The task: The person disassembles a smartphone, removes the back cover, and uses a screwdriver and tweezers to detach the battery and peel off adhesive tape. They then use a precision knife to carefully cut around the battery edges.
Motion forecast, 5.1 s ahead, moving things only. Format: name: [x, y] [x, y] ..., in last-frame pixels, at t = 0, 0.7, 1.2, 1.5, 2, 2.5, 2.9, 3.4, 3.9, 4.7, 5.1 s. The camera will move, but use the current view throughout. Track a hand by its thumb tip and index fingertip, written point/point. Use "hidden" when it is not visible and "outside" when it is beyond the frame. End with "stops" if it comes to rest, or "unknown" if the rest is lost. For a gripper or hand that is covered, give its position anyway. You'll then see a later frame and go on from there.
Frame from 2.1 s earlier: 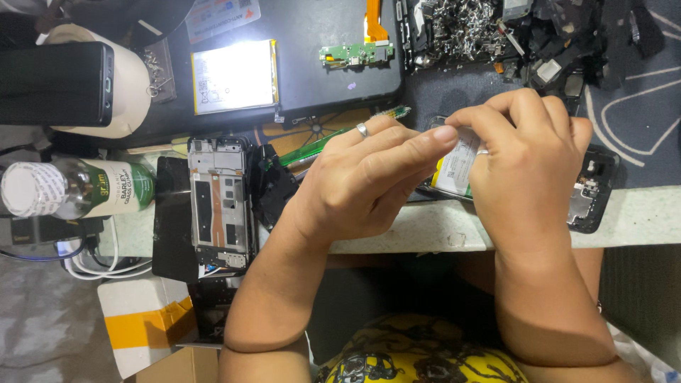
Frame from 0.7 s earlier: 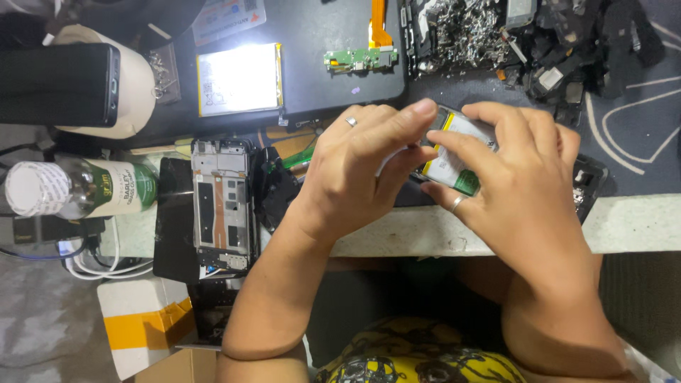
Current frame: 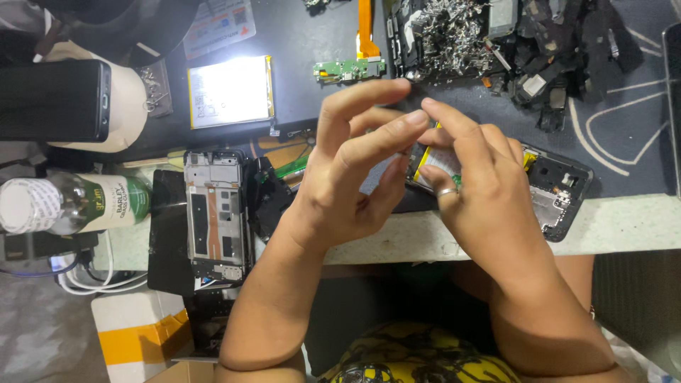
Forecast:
left hand: [409, 153]/[409, 120] [410, 156]/[408, 128] [408, 154]/[403, 118] [410, 154]/[405, 117] [408, 150]/[394, 105] [406, 152]/[362, 106] [409, 157]/[380, 109] [393, 144]/[369, 108] [394, 148]/[378, 125] [404, 168]/[391, 140] [409, 166]/[408, 135]
right hand: [425, 172]/[429, 105] [425, 173]/[426, 122] [429, 167]/[424, 123] [426, 167]/[422, 125] [429, 167]/[415, 128] [420, 166]/[424, 152] [424, 154]/[419, 146] [413, 181]/[415, 137] [408, 192]/[411, 140] [418, 200]/[423, 149] [419, 198]/[426, 149]

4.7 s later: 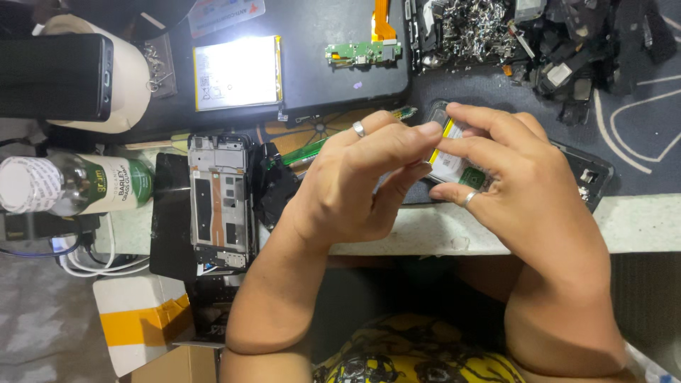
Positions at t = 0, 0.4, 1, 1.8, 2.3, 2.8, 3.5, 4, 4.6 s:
silver precision screwdriver with red cap: hidden hidden hidden hidden hidden hidden [424, 153] [423, 145] [353, 160]
left hand: [425, 159]/[419, 128] [431, 158]/[439, 124] [437, 163]/[456, 128] [432, 163]/[453, 132] [438, 169]/[461, 144] [439, 174]/[463, 135] [435, 162]/[425, 110] [442, 160]/[421, 108] [380, 161]/[338, 131]
right hand: [434, 194]/[442, 141] [435, 192]/[446, 142] [436, 192]/[446, 146] [443, 176]/[442, 140] [442, 175]/[443, 143] [441, 174]/[443, 142] [443, 172]/[441, 151] [443, 155]/[442, 141] [422, 191]/[435, 126]

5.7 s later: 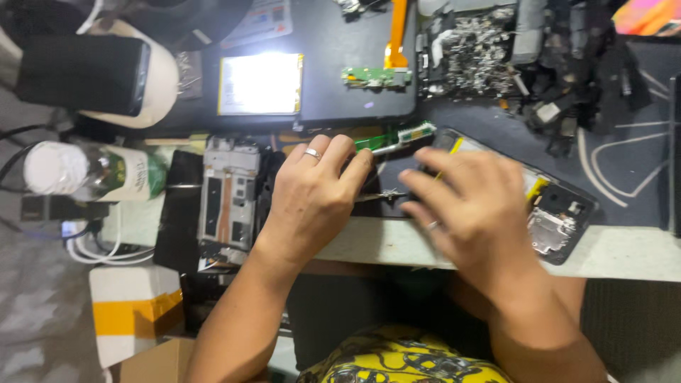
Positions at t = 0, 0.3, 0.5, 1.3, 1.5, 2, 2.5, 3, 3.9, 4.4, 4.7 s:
opened black smartphone with yellow-edged battery: [505, 195] [505, 195] [505, 195] [505, 195] [505, 195] [503, 200] [503, 202] [505, 199] [469, 248] stops
metal precision knife: hidden [397, 157] [396, 160] [275, 166] [319, 222] [348, 278] [399, 279] [404, 269] [401, 270] [421, 275] [416, 269]
left hand: [359, 171]/[363, 156] [373, 164]/[376, 155] [376, 171]/[380, 154] [294, 178]/[273, 160] [344, 222]/[309, 207] [380, 244]/[378, 233] [418, 240]/[422, 223] [421, 231]/[421, 219] [423, 226]/[417, 222] [432, 225]/[423, 224] [431, 228]/[422, 218]
right hand: [410, 211]/[411, 177] [402, 212]/[398, 192] [410, 212]/[396, 194] [403, 209]/[383, 189] [410, 208]/[403, 180] [433, 218]/[440, 163] [434, 211]/[442, 164] [436, 209]/[444, 162] [444, 233]/[449, 173] stops

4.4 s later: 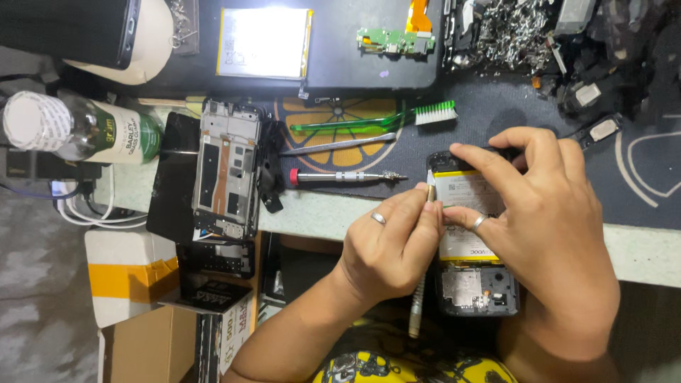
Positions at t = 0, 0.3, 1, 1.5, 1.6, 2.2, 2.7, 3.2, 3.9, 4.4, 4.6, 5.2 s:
metal precision knife: [422, 255] [417, 249] [418, 252] [415, 252] [414, 253] [415, 253] [414, 239] [411, 246] [404, 244] [395, 238] stops
left hand: [437, 203]/[428, 202] [436, 206]/[427, 196] [437, 203]/[428, 199] [436, 205]/[428, 199] [436, 205]/[428, 197] [435, 206]/[427, 200] [429, 200]/[428, 188] [434, 204]/[428, 196] [431, 198]/[423, 197] [428, 198]/[422, 192] stops

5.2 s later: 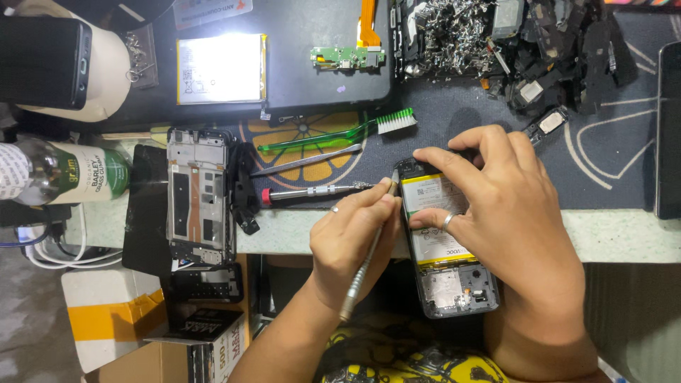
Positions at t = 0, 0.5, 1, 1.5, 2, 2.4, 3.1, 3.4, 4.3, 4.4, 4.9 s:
metal precision knife: [371, 249] [368, 252] [373, 248] [360, 246] [367, 250] [356, 246] [354, 232] [363, 248] [361, 245] [364, 247] [359, 249]
left hand: [397, 204]/[389, 199] [397, 209]/[387, 203] [397, 201]/[389, 198] [394, 203]/[382, 201] [401, 206]/[391, 204] [393, 201]/[379, 202] [391, 194]/[379, 189] [393, 203]/[383, 201] [394, 205]/[384, 203] [394, 207]/[387, 203] [393, 207]/[381, 207]

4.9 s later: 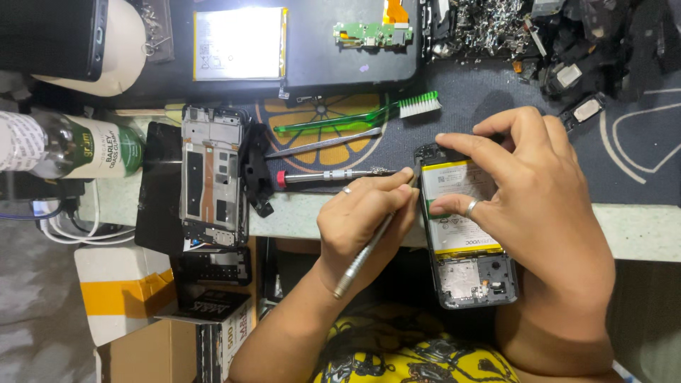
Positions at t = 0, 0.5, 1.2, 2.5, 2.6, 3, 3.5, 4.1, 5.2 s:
metal precision knife: [378, 233] [385, 219] [387, 233] [391, 235] [394, 228] [386, 234] [378, 222] [396, 239] [390, 239]
left hand: [415, 192]/[404, 191] [420, 180]/[407, 179] [421, 188]/[411, 189] [418, 191]/[416, 183] [417, 186]/[414, 179] [416, 190]/[412, 184] [415, 182]/[406, 175] [420, 189]/[414, 183] [415, 191]/[413, 185]

